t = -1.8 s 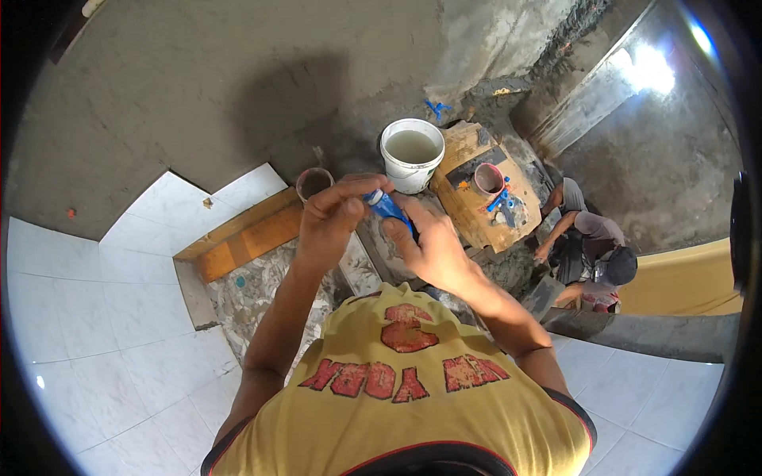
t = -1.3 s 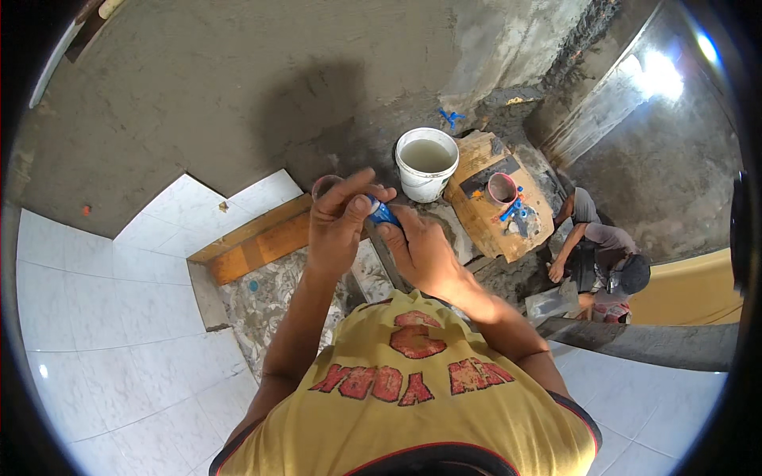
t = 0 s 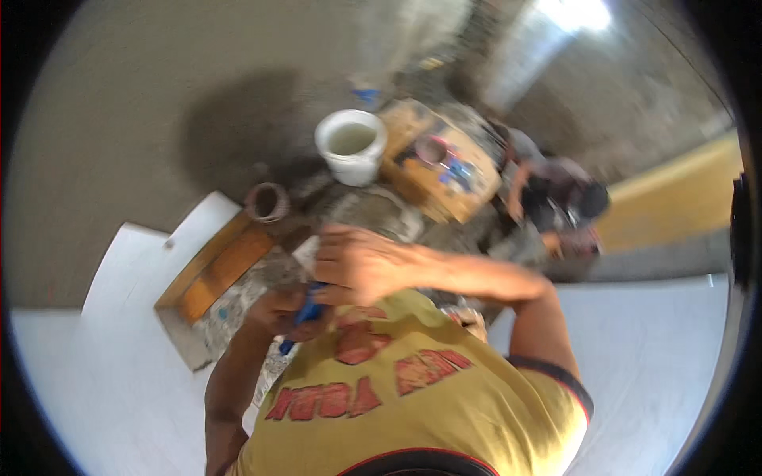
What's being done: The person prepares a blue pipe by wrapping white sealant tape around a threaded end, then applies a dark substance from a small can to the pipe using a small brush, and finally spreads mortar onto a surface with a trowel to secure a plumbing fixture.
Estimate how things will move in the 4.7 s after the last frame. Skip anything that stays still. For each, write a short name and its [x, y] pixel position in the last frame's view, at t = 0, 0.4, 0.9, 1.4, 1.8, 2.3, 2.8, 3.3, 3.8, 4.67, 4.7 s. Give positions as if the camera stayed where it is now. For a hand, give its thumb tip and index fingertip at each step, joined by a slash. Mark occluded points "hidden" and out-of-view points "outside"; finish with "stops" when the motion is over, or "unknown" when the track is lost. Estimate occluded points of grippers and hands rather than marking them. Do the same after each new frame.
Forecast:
short blue PVC pipe: [300, 321] [362, 267] [332, 294] [330, 282] [341, 318] [351, 268] [337, 319] [381, 271] [386, 263] [305, 279] [302, 278]
blue threaded pipe fitting: [316, 289] [365, 241] [358, 258] [350, 241] [370, 276] [358, 255] [365, 297] [391, 265] [405, 224] [329, 240] [328, 239]
left hand: [297, 285]/[325, 302] [364, 250]/[355, 239] [346, 257]/[359, 280] [340, 240]/[350, 247] [348, 277]/[374, 300] [366, 269]/[358, 260] [354, 283]/[368, 311] [393, 277]/[389, 262] [398, 220]/[410, 242] [320, 238]/[338, 251] [317, 237]/[335, 251]
right hand: [339, 297]/[345, 277] [365, 227]/[378, 241] [347, 243]/[358, 238] [336, 235]/[353, 225] [355, 250]/[364, 242] [350, 234]/[376, 253] [359, 276]/[386, 267] [392, 246]/[401, 263] [455, 224]/[447, 237] [382, 407]/[378, 409] [374, 416]/[371, 418]

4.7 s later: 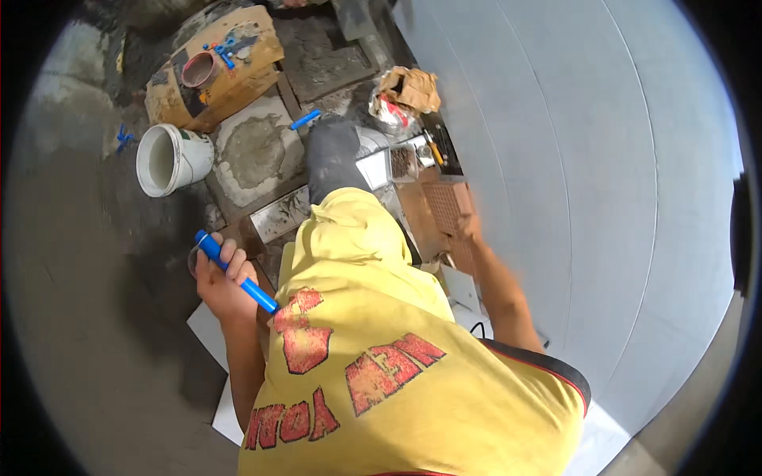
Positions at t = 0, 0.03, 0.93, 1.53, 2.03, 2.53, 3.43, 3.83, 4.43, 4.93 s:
short blue PVC pipe: [242, 277] [243, 279] [331, 304] [371, 323] [361, 313] [341, 370] [355, 410] [362, 413] [380, 420] [340, 389]
blue threaded pipe fitting: [204, 240] [205, 240] [320, 271] [356, 299] [343, 286] [303, 344] [322, 391] [337, 395] [380, 416] [340, 385]
orange-handled pliers: [435, 150] [435, 150] [435, 150] [440, 150] [469, 133] [359, 245] [347, 338] [362, 349] [400, 384] [371, 366]
left hand: [202, 250]/[217, 233] [203, 251]/[219, 234] [311, 266]/[324, 269] [349, 294]/[359, 297] [339, 284]/[349, 281] [297, 361]/[314, 331] [312, 403]/[338, 381] [323, 407]/[350, 382] [410, 421]/[398, 412] [359, 382]/[348, 382]
right hand: [457, 211]/[457, 215] [464, 223]/[465, 227] [451, 185]/[452, 187] [443, 159]/[446, 157] [469, 154]/[469, 146] [375, 269]/[343, 253] [387, 338]/[321, 341] [400, 341]/[334, 357] [426, 365]/[364, 394] [399, 356]/[344, 371]

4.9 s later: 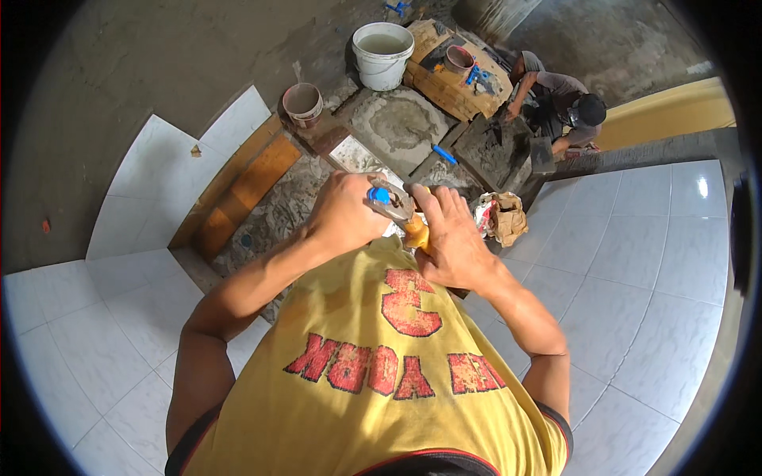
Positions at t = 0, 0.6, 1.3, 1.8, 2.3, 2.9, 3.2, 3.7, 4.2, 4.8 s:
short blue PVC pipe: [369, 199] [345, 186] [385, 179] [355, 167] [351, 179] [393, 196] [348, 178] [351, 207] [360, 264] [351, 283]
blue threaded pipe fitting: [379, 195] [387, 177] [401, 174] [398, 162] [401, 177] [406, 196] [399, 171] [383, 183] [368, 240] [353, 267]
orange-handled pliers: [410, 221] [416, 210] [430, 208] [421, 204] [425, 210] [433, 219] [412, 204] [430, 223] [469, 285] [468, 270]
left hand: [397, 211]/[387, 203] [387, 187]/[380, 184] [403, 187]/[395, 176] [405, 172]/[401, 158] [399, 181]/[394, 175] [410, 220]/[397, 199] [389, 178]/[381, 175] [393, 197]/[385, 197] [370, 232]/[374, 245] [349, 252]/[354, 267]
right hand: [427, 247]/[416, 187] [425, 234]/[424, 174] [431, 227]/[435, 170] [417, 225]/[431, 168] [420, 226]/[428, 170] [432, 223]/[428, 175] [408, 225]/[420, 174] [411, 242]/[424, 208] [463, 283]/[466, 287] [442, 264]/[457, 265]

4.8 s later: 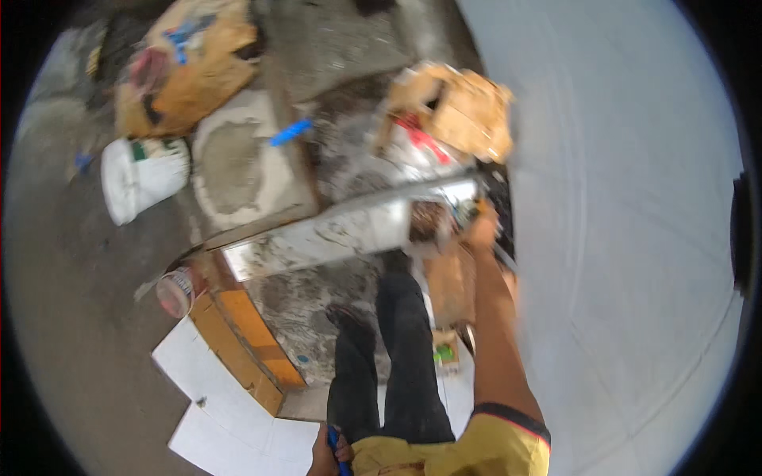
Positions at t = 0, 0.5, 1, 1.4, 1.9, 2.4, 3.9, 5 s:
short blue PVC pipe: [339, 457] [346, 461] [283, 441] outside outside outside [149, 433] [348, 274]
blue threaded pipe fitting: [332, 433] [335, 438] [256, 434] outside outside outside [161, 448] [345, 298]
orange-handled pliers: [481, 208] [478, 206] [469, 230] stops
left hand: [316, 425]/[332, 432] [320, 422]/[331, 425] [225, 423]/[243, 426] outside outside outside [163, 458]/[179, 454] unknown
right hand: [448, 223]/[466, 202] [467, 215]/[482, 200] [288, 445]/[285, 426] outside outside outside [153, 443]/[153, 434] [333, 284]/[348, 289]

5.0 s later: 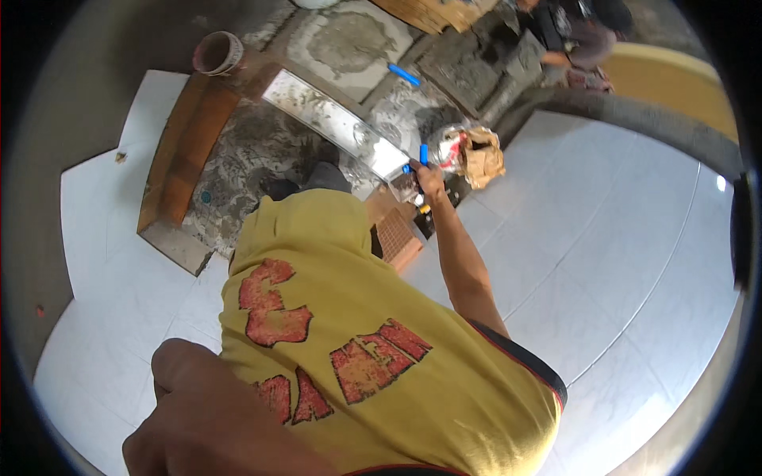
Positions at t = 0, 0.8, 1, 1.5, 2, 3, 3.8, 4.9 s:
short blue PVC pipe: [424, 163] [375, 223] [359, 206] [211, 194] [170, 238] [246, 157] [350, 179] [337, 181]
blue threaded pipe fitting: [406, 170] [361, 229] [346, 212] [209, 212] [167, 247] [249, 174] hidden hidden
left hand: outside [119, 464]/[117, 469] [129, 280]/[132, 258] [196, 253]/[190, 239] [164, 245]/[170, 238] [121, 247]/[131, 243] [50, 294]/[35, 296] [48, 323]/[38, 319]
right hand: [413, 160]/[411, 168] [363, 220]/[368, 227] [341, 207]/[353, 208] [209, 203]/[219, 202] [165, 250]/[175, 245] [242, 169]/[253, 170] [319, 179]/[331, 183] [324, 191]/[334, 195]

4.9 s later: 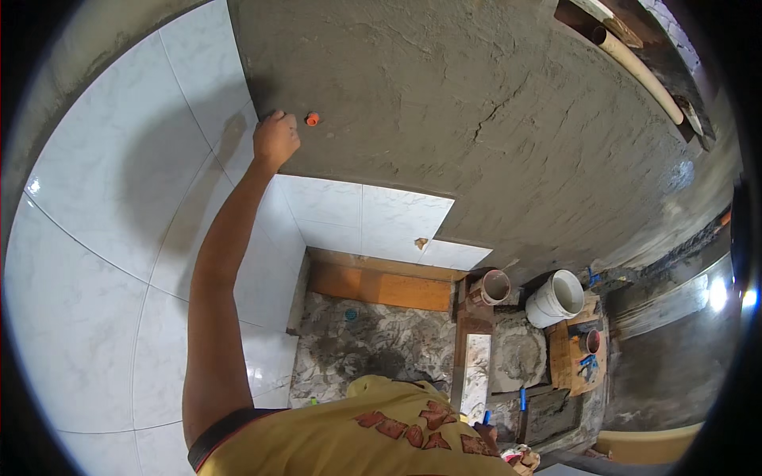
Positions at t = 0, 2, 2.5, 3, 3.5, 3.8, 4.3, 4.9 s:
short blue PVC pipe: [486, 420] [473, 381] [451, 375] [468, 352] [477, 363] [459, 370] [461, 341] [449, 393]
blue threaded pipe fitting: hidden hidden [433, 365] [431, 344] [428, 340] [429, 369] [390, 315] [299, 144]
left hand: [282, 134]/[290, 115] [421, 319]/[425, 323] [442, 362]/[440, 366] [434, 346]/[437, 342] [421, 334]/[425, 329] [426, 350]/[427, 352] [386, 296]/[385, 301] [310, 128]/[299, 124]
right hand: [473, 418]/[472, 425] [463, 379]/[462, 384] [443, 373]/[444, 372] [467, 350]/[457, 355] [473, 358]/[469, 351] [452, 364]/[447, 370] [456, 334]/[448, 333] [437, 391]/[438, 398]

